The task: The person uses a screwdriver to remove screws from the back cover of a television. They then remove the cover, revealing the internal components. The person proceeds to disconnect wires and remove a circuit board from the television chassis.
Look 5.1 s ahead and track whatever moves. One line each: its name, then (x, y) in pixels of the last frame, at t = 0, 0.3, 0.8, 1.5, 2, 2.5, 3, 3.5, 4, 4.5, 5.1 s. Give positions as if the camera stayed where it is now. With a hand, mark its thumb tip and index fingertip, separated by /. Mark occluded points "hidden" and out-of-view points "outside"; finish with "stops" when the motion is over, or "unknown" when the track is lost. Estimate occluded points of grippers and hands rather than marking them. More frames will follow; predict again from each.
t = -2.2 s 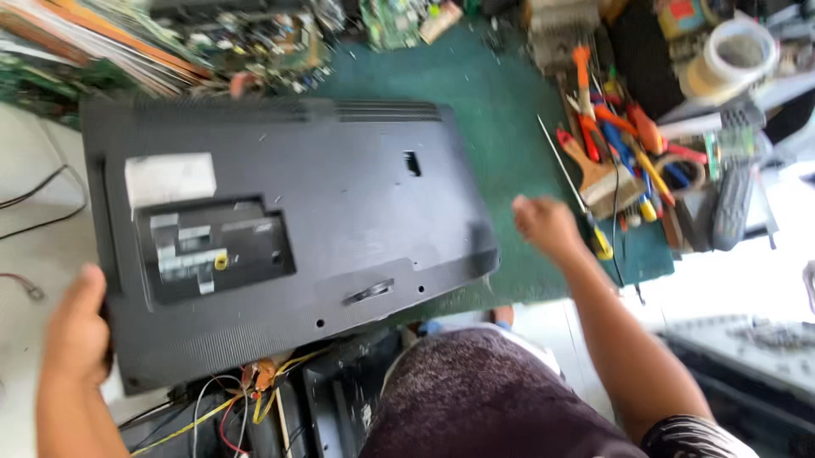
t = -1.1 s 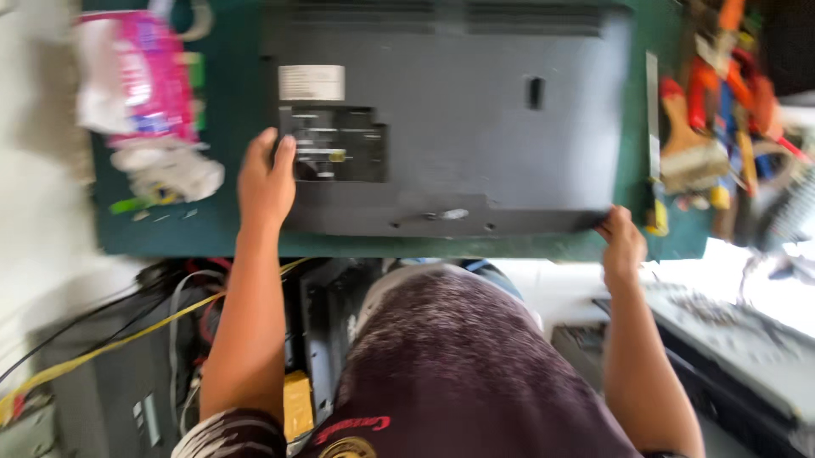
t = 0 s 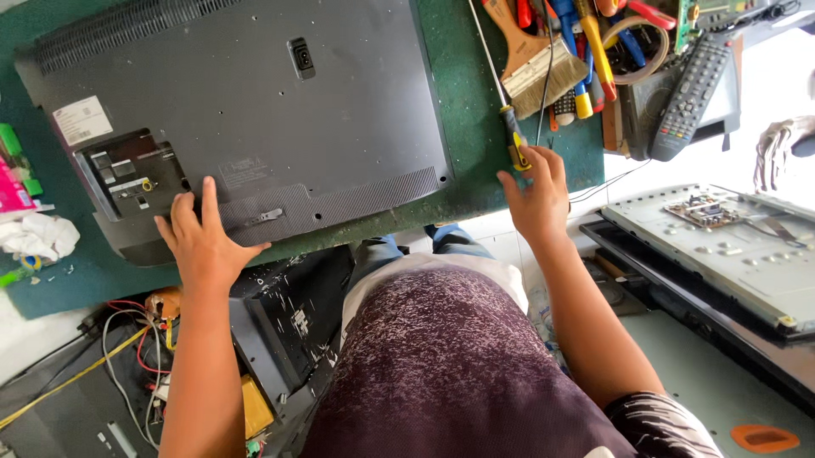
long screwdriver with yellow and black handle: (506, 108) (510, 110) (690, 185) (492, 260) (454, 288) (421, 196) (474, 170) (482, 187) (471, 185) (473, 196) (484, 211)
left hand: (259, 249)/(208, 184) (263, 242)/(212, 193) (366, 236)/(342, 192) (421, 194)/(457, 175) (437, 189)/(447, 178) (455, 187)/(444, 192) (460, 188)/(466, 182) (426, 201)/(406, 148) stops
right hand: (502, 179)/(522, 156) (518, 167)/(538, 145) (785, 220)/(780, 154) (496, 252)/(459, 222) (492, 249)/(444, 268) (464, 211)/(422, 175) (460, 195)/(453, 185) (448, 199)/(459, 192) (432, 216)/(441, 188) (445, 209)/(444, 192) (441, 216)/(449, 199)

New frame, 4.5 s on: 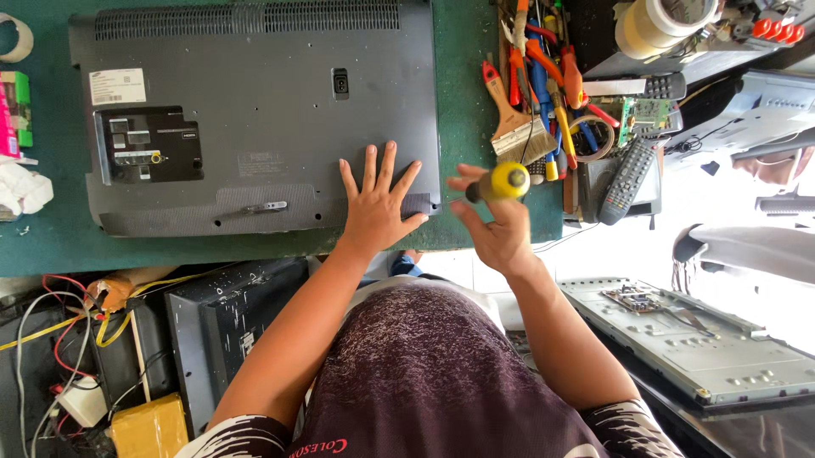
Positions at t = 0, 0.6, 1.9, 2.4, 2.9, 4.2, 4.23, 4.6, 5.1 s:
long screwdriver with yellow and black handle: (486, 188) (491, 202) (477, 190) (481, 204) (484, 206) (422, 184) (404, 181) (156, 181) outside
left hand: (425, 222)/(421, 167) (425, 223)/(421, 168) (426, 222)/(421, 169) (425, 221)/(421, 168) (424, 223)/(421, 168) (254, 276)/(256, 275) (237, 278)/(237, 277) (75, 257)/(75, 254) (60, 248)/(37, 245)
right hand: (453, 209)/(456, 194) (448, 215)/(458, 201) (454, 205)/(455, 196) (446, 213)/(460, 198) (449, 215)/(460, 200) (403, 190)/(405, 187) (382, 191)/(382, 190) (148, 205)/(138, 204) outside

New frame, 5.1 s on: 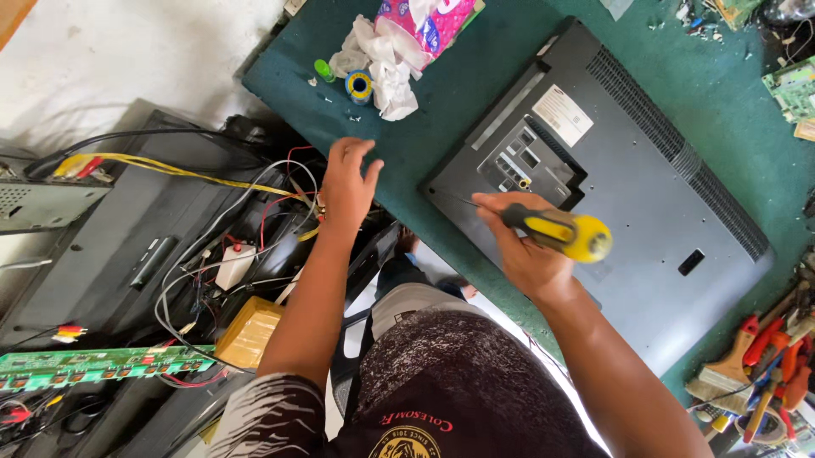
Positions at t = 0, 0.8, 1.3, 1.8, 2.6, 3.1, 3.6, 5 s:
long screwdriver with yellow and black handle: (528, 221) (671, 294) outside outside outside outside outside hidden
left hand: (379, 162)/(369, 148) (442, 204)/(435, 177) (473, 269)/(520, 210) (478, 265)/(526, 213) (478, 265)/(521, 210) (509, 284)/(511, 212) unknown
right hand: (473, 218)/(482, 213) (613, 259)/(613, 262) outside (708, 447)/outside (677, 423)/(690, 441) (784, 456)/outside outside unknown

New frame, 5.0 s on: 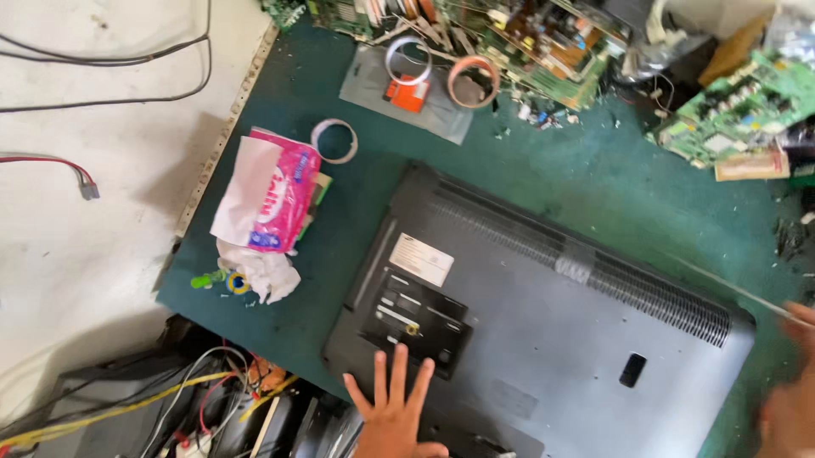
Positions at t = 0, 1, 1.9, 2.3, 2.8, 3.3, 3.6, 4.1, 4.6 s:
long screwdriver with yellow and black handle: hidden (463, 161) (362, 103) (341, 119) (399, 112) (410, 78) (412, 79) (412, 71) (431, 73)
left hand: (458, 446)/(433, 366) (405, 393)/(404, 354) (403, 393)/(406, 362) (401, 390)/(404, 366) (400, 398)/(407, 364) (402, 428)/(411, 360) (404, 430)/(409, 367) (404, 430)/(407, 367) (394, 433)/(409, 364)

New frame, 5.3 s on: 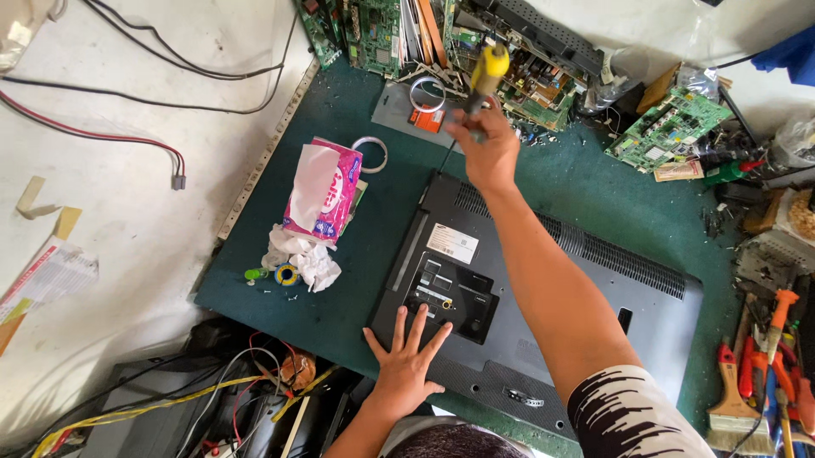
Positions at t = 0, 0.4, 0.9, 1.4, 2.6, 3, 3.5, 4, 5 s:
black TV back cover: (535, 316) (535, 316) (535, 316) (535, 316) (535, 316) (535, 316) (548, 316) (565, 326) (805, 399)
long screwdriver with yellow and black handle: (476, 97) (577, 111) (581, 286) outside (686, 446) stops
left hand: (444, 398)/(452, 331) (450, 381)/(439, 324) (436, 309)/(439, 294) (335, 304)/(323, 291) (440, 400)/(460, 337) (438, 395)/(456, 335) (452, 402)/(472, 336) (463, 405)/(482, 331) (639, 444)/(675, 439)
right hand: (449, 132)/(458, 119) (532, 134)/(540, 119) (603, 289)/(615, 276) outside outside/(661, 434) outside/(668, 440) outside/(682, 453) (713, 444)/(697, 440) outside

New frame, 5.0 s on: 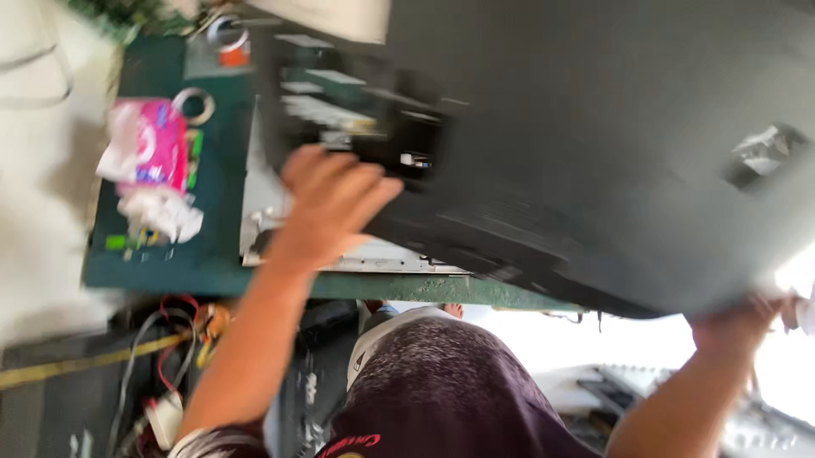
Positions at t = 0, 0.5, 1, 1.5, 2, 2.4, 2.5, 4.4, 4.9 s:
black TV back cover: (548, 140) (724, 290) (733, 441) (578, 442) outside outside outside hidden hidden
left hand: (382, 212)/(393, 190) (603, 341)/(651, 338) (500, 397)/(522, 379) (394, 430)/(400, 408) (413, 438)/(415, 412) outside/(363, 457) outside/(361, 450) (279, 244)/(279, 236) (275, 230)/(274, 226)

